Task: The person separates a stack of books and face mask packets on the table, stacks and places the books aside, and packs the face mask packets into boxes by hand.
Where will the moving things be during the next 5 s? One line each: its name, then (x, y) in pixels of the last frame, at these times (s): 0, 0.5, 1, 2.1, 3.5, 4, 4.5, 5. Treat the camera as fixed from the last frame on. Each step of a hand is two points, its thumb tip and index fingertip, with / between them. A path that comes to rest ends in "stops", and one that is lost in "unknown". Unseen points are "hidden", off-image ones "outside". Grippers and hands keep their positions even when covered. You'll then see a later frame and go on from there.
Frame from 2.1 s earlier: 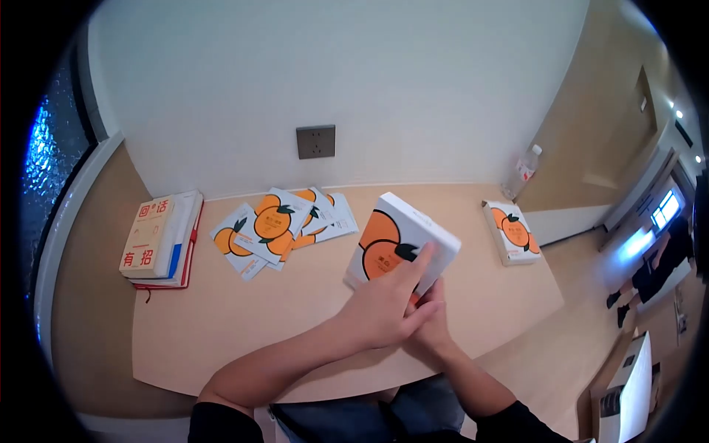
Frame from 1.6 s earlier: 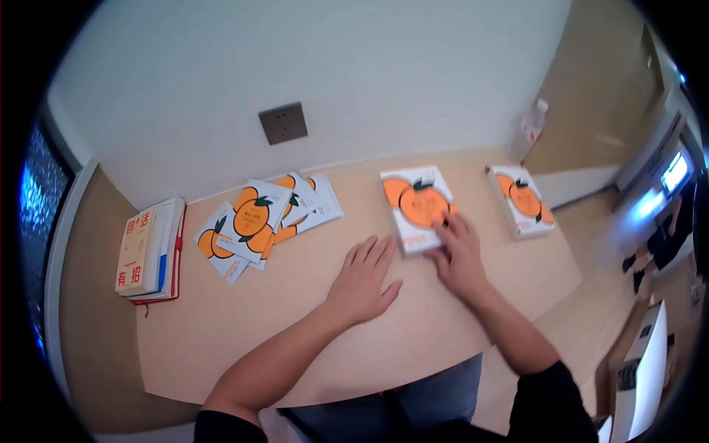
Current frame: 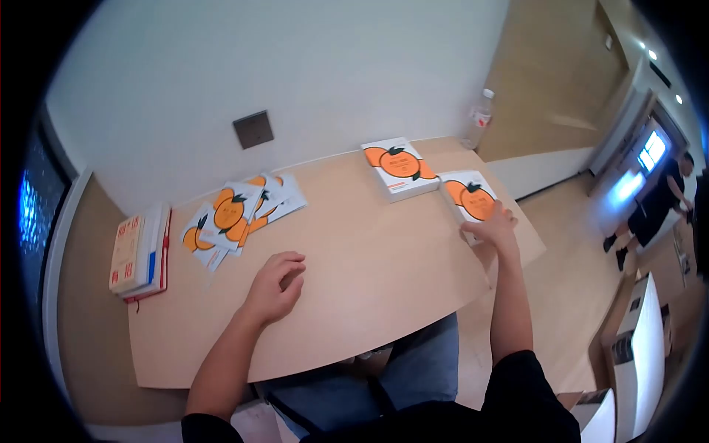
white mask box with orange print: (472, 203) (305, 253) (248, 232) (215, 252) (240, 218) (240, 220) (245, 230) (246, 235)
face mask packet with orange print: (230, 213) (230, 213) (230, 213) (227, 216) (298, 91) (283, 103) (260, 129) (245, 162)
left hand: (299, 281)/(301, 268) (298, 287)/(292, 240) (265, 255)/(251, 236) (275, 286)/(247, 272) (250, 262)/(212, 234) (251, 261)/(214, 232) (256, 264)/(220, 238) (254, 265)/(217, 236)
right hand: (464, 232)/(497, 202) (384, 286)/(336, 238) (301, 264)/(287, 240) (241, 223)/(250, 186) (324, 99)/(319, 88) (340, 81)/(340, 75) (307, 98)/(309, 88) (290, 129)/(285, 125)

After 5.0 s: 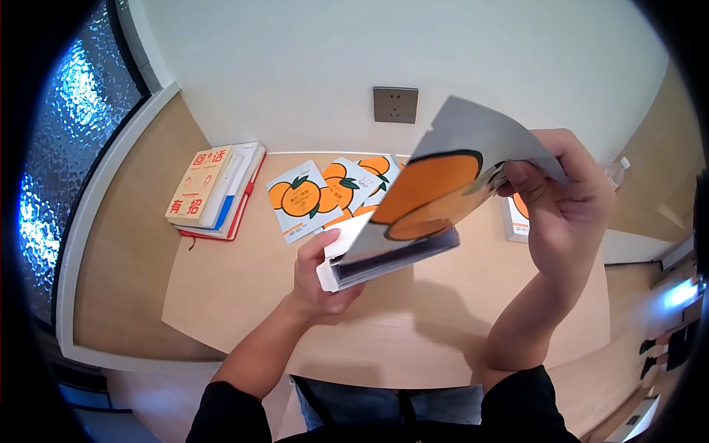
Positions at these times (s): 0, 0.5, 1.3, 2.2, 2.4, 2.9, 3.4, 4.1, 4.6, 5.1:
white mask box with orange print: (385, 257) (387, 243) (374, 262) (367, 235) (375, 242) (382, 268) (374, 248) (364, 246) (373, 246) (372, 255)
face mask packet with orange print: (449, 183) (394, 253) hidden hidden hidden hidden hidden hidden hidden hidden
face mask packet with orange print: (301, 199) (301, 199) (301, 199) (490, 85) (504, 101) (408, 203) (408, 229) (376, 233) (379, 246) (378, 247)
left hand: (360, 270)/(335, 232) (362, 274)/(337, 234) (374, 305)/(337, 262) (355, 272)/(317, 237) (360, 275)/(324, 240) (359, 283)/(360, 263) (357, 282)/(337, 242) (358, 277)/(336, 239) (356, 277)/(325, 240) (356, 280)/(332, 246)
right hand: (509, 159)/(512, 154) (487, 167)/(482, 167) (306, 208)/(335, 193) (507, 96)/(503, 90) (523, 134)/(511, 103) (432, 227)/(420, 184) (407, 237)/(400, 199) (400, 235)/(387, 198) (402, 234)/(401, 211) (400, 237)/(405, 226)

